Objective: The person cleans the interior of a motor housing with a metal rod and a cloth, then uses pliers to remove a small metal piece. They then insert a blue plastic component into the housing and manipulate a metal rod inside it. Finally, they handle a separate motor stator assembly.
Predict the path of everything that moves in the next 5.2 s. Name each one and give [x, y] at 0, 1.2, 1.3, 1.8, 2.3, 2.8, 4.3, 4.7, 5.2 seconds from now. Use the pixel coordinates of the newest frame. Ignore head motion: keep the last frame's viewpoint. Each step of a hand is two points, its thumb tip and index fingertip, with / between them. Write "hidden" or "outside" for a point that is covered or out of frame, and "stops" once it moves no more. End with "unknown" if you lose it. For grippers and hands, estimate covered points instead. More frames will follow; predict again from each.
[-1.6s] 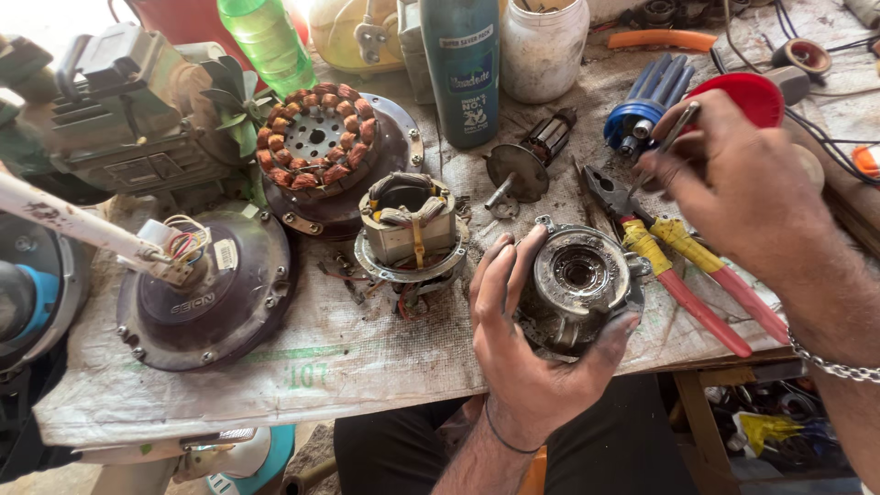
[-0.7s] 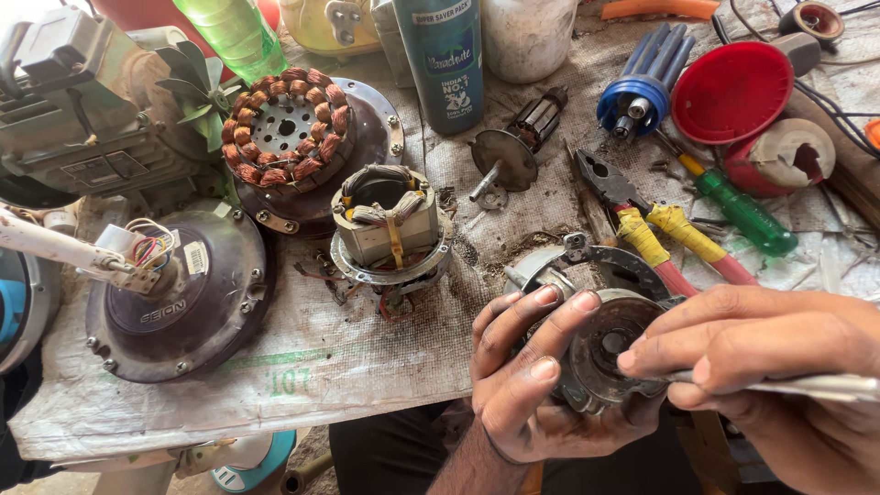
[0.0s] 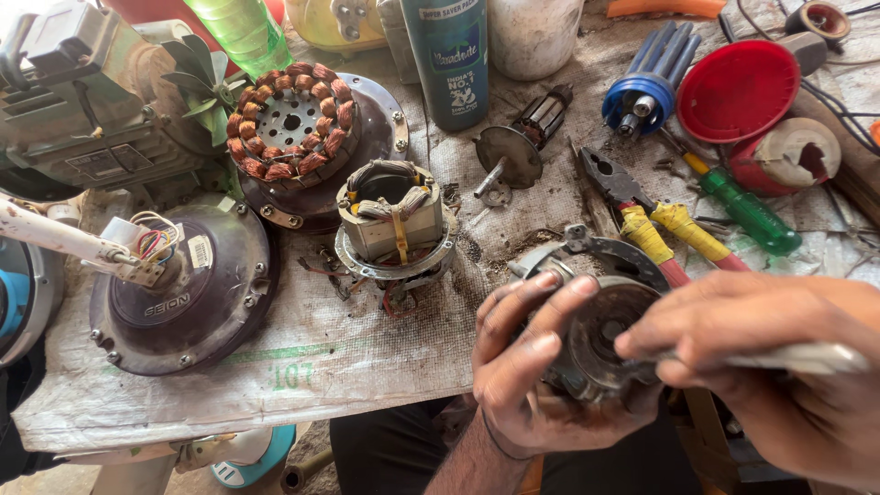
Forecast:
grey metal motor housing: [602, 327] [572, 303] [577, 304] [607, 313] [606, 316] [599, 315] [578, 287] [538, 277] [529, 242]
thin metal rod: [749, 360] [669, 248] [700, 261] [759, 377] [765, 383] [759, 350] [708, 226] stops
white plastic jar: [531, 33] [531, 33] [531, 33] [531, 33] [531, 33] [531, 33] [524, 20] [557, 20] [791, 286]
left hand: [663, 377]/[544, 339] [625, 325]/[508, 270] [622, 338]/[513, 289] [661, 373]/[543, 330] [658, 377]/[543, 330] [648, 365]/[531, 317] [662, 351]/[519, 255] [603, 294]/[498, 248] [627, 309]/[499, 246]
right hand: [675, 361]/[689, 338] [630, 282]/[628, 263] [661, 302]/[655, 271] [717, 382]/[738, 346] [701, 371]/[727, 344] [704, 345]/[685, 321] [564, 66]/outside [572, 40]/outside [774, 331]/[811, 282]

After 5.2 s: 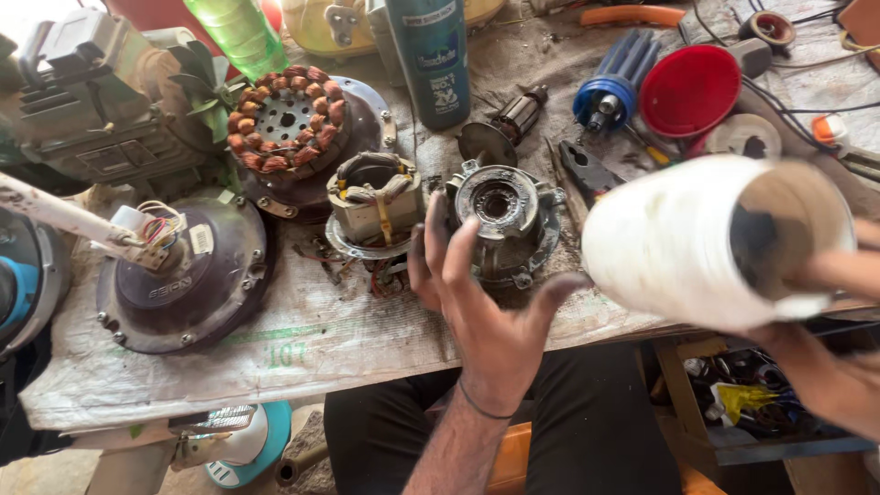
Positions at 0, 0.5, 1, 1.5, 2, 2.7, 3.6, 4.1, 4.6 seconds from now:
white plastic jar: [715, 243] [625, 308] [625, 311] [616, 312] [621, 307] [622, 308] [627, 308] [656, 277] hidden
small metal pin: hidden hidden hidden hidden [692, 277] [704, 291] [657, 398] hidden hidden
left hand: [588, 278]/[473, 222] [634, 361]/[570, 263] [633, 356]/[570, 267] [636, 358]/[569, 272] [637, 357]/[573, 268] [637, 359]/[572, 268] [637, 363]/[576, 268] [626, 359]/[494, 254] [553, 262]/[474, 224]
right hand: [724, 302]/[749, 253] [663, 357]/[667, 327] [690, 334]/[713, 305] [623, 342]/[609, 309] [714, 267]/[693, 245] [737, 280]/[729, 271] [692, 392]/[670, 368] [708, 259]/[733, 254] unknown

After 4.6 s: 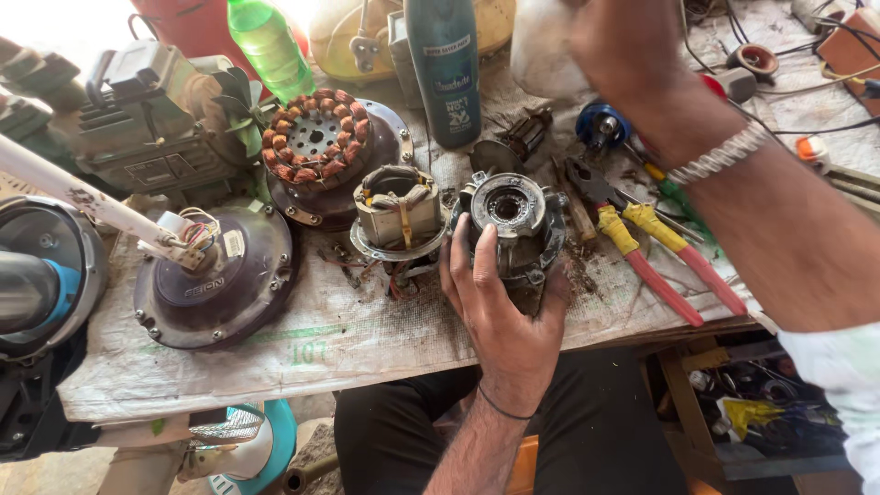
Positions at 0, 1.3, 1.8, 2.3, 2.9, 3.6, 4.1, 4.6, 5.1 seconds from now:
grey metal motor housing: [509, 227] [522, 222] [539, 250] [561, 249] stops
red and yellow handled pliers: [630, 227] [630, 227] [630, 227] [643, 198] [653, 179] [723, 150] [778, 101] [656, 194] [641, 214]
small metal pin: hidden [523, 188] [530, 195] [541, 187] [550, 192] [556, 188] [555, 191] [550, 201] [549, 196]
left hand: [563, 265]/[489, 226] [569, 274]/[498, 231] [580, 290]/[505, 242] [549, 201]/[540, 189] [548, 204]/[545, 194] [557, 208]/[549, 202] [553, 210]/[544, 197] stops

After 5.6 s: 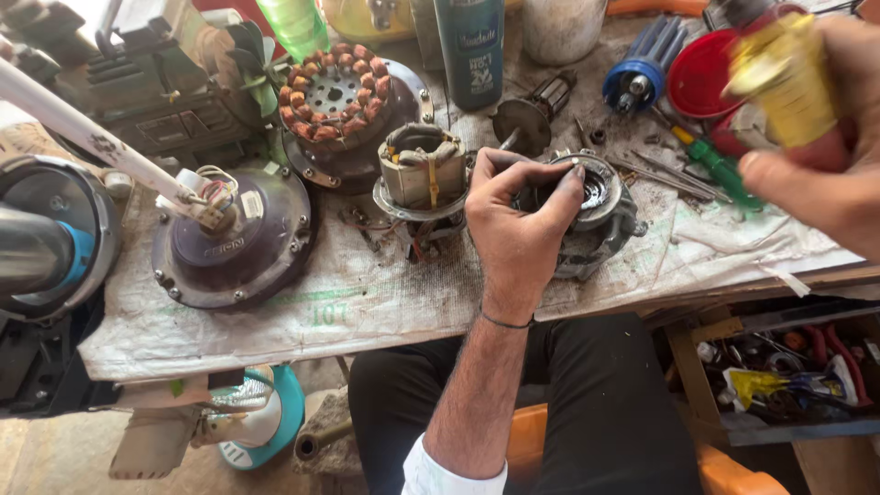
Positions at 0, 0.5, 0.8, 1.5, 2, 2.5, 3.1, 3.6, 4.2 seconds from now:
grey metal motor housing: [591, 213] [597, 219] [598, 223] [581, 221] [583, 215] [585, 215] [615, 214] [628, 218] [623, 212]
red and yellow handled pliers: [787, 80] [695, 163] [656, 173] [660, 173] stops
left hand: [577, 183]/[569, 177] [581, 180]/[569, 160] [583, 182]/[571, 162] [610, 226]/[542, 151] [603, 224]/[537, 154] [606, 230]/[536, 156] [661, 295]/[639, 213] [668, 307]/[663, 241] [649, 291]/[558, 202]
right hand: [724, 170]/[727, 94] [686, 217]/[723, 146] [655, 183]/[680, 133] [595, 178]/[583, 162] [644, 134]/[650, 117] [637, 163]/[626, 150] [680, 162]/[657, 155] [714, 156]/[697, 182] [768, 189]/[667, 182]

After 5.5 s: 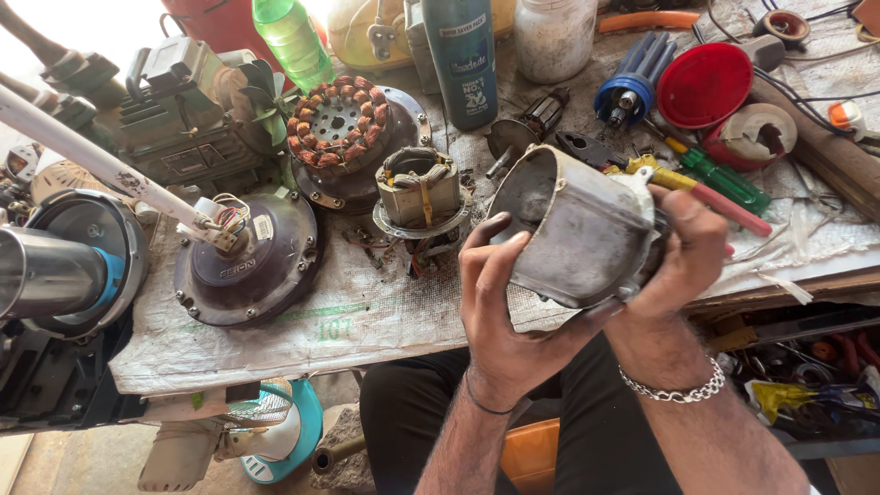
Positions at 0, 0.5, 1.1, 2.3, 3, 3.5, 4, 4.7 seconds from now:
grey metal motor housing: [577, 230] [554, 241] [584, 280] [593, 255] [581, 245] [589, 251] [583, 247] [586, 253]
red and yellow handled pliers: [646, 176] [646, 176] [638, 183] [743, 86] [597, 156] [590, 158] [574, 178] [583, 189]
left hand: [610, 304]/[521, 235] [591, 311]/[522, 206] [622, 333]/[524, 239] [632, 307]/[539, 218] [623, 294]/[526, 214] [630, 302]/[525, 220] [625, 294]/[522, 216] [621, 294]/[521, 216]
right hand: [627, 208]/[670, 197] [586, 257]/[646, 211] [659, 229]/[705, 193] [623, 68]/[618, 86] [608, 131]/[597, 158] [604, 127]/[593, 137] [607, 140]/[592, 137] [585, 211]/[590, 197]

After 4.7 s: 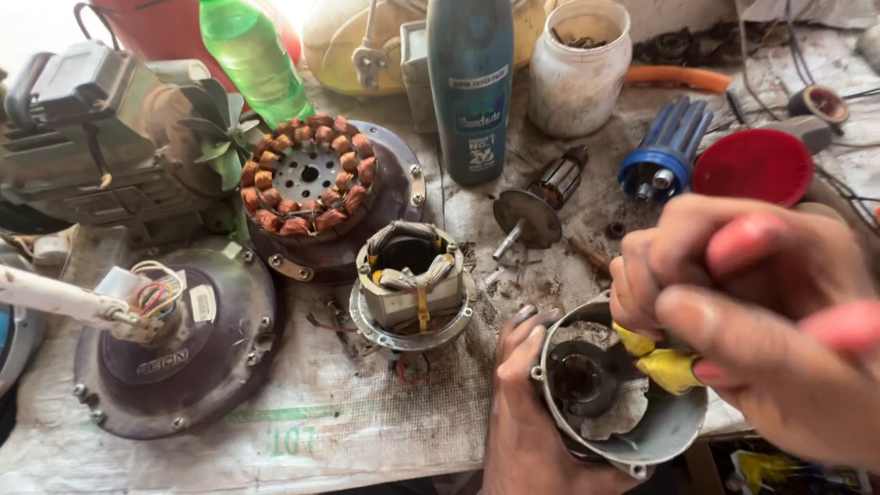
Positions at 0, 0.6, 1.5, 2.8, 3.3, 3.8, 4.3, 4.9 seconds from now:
grey metal motor housing: [622, 385] [633, 386] [616, 370] [599, 356] [610, 364] [605, 364] [610, 363] [619, 319]
red and yellow handled pliers: [657, 352] [728, 345] [652, 340] [700, 342] [665, 364] [874, 246] [748, 276] [681, 243]
left hand: [656, 433]/[545, 330] [657, 450]/[555, 339] [657, 432]/[551, 333] [651, 419]/[546, 316] [653, 425]/[540, 315] [667, 440]/[549, 324] [674, 438]/[554, 320] [550, 309]/[588, 301]
right hand: [647, 366]/[651, 343] [660, 327]/[664, 294] [668, 282]/[687, 266] [699, 302]/[675, 286] [689, 218]/[675, 259] outside [846, 284]/[852, 279] [740, 291]/[753, 279]

